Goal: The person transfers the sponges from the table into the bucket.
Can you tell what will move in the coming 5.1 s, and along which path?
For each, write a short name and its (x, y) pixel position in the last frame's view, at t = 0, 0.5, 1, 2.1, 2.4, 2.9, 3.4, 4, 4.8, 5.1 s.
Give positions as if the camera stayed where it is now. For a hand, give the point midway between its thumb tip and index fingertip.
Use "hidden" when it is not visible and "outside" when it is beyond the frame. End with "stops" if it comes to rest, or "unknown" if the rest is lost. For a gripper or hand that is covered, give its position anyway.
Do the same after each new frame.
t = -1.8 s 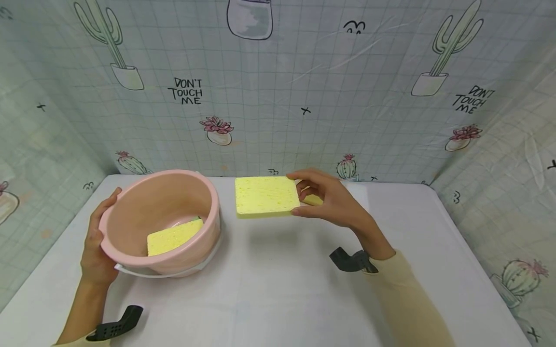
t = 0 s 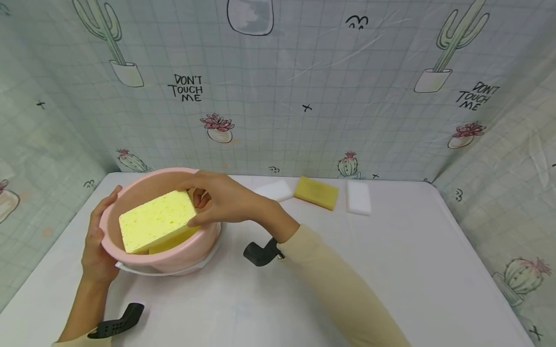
thick pale yellow sponge: (158, 221) (158, 222) (159, 224) (174, 234) stops
white foam sponge: (275, 192) (275, 192) (275, 192) (275, 192) (275, 192) (275, 192) (275, 192) (275, 192) (268, 199) (264, 202)
right hand: (180, 208) (179, 209) (181, 212) (181, 202) (198, 196) (247, 187) (281, 191) (280, 194) (275, 197) (274, 201)

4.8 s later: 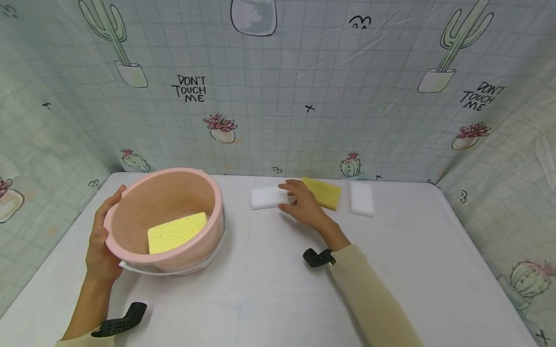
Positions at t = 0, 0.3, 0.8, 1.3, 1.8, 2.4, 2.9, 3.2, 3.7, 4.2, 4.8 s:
white foam sponge: (270, 198) (267, 201) (267, 199) (266, 198) (260, 179) (230, 171) (186, 184) (174, 194) (169, 206) (164, 210) (177, 215)
right hand: (277, 197) (277, 201) (279, 205) (278, 202) (275, 186) (249, 175) (209, 185) (195, 192) (184, 199) (179, 203) (181, 197)

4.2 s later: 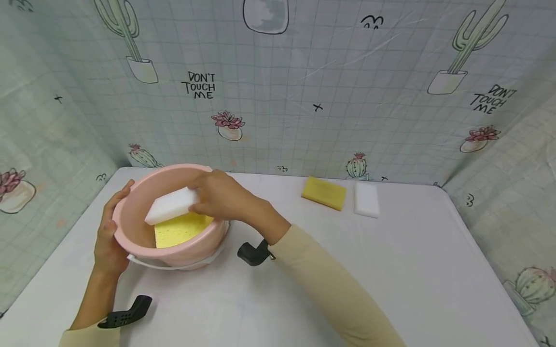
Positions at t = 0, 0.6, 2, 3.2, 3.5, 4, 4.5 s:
white foam sponge: (172, 205) (185, 211) stops
right hand: (187, 199) (190, 193) (291, 182) (330, 197) stops

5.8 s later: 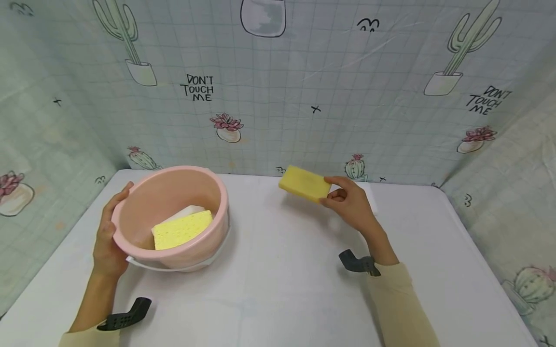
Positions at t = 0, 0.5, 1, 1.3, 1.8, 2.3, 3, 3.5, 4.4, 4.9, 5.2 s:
thin dark yellow sponge: (305, 184) (284, 175) (256, 178) (246, 175) (211, 187) (183, 208) (174, 223) (181, 224) stops
right hand: (321, 191) (303, 182) (277, 182) (268, 181) (234, 187) (198, 199) (181, 211) (187, 196) (266, 183) (311, 192) (342, 196)

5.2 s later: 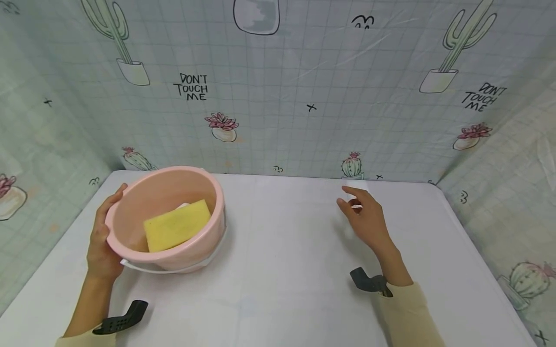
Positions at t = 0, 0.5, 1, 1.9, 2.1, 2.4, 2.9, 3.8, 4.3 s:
white foam sponge: (357, 191) (357, 191) (359, 192) (357, 194) (355, 193) (347, 190) (325, 182) (269, 164) (213, 148)
left hand: (113, 208) (113, 206) (113, 205) (112, 206) (113, 206) (114, 206) (114, 205) (115, 202) (119, 191)
right hand: (338, 195) (359, 200) (359, 203) (361, 205) (362, 204) (356, 201) (338, 193) (287, 175) (239, 166)

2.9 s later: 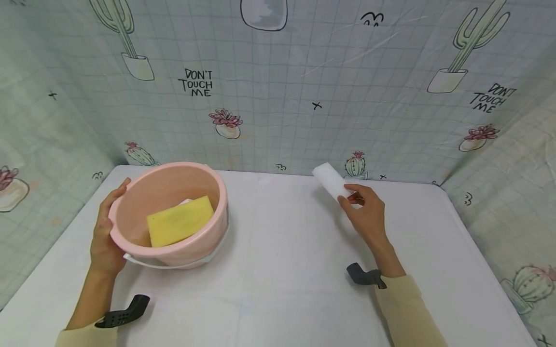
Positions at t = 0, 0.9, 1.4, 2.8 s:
white foam sponge: (332, 182) (277, 163) (222, 149) (168, 184)
left hand: (118, 201) (119, 198) (123, 187) (121, 197)
right hand: (342, 193) (291, 174) (243, 163) (188, 185)

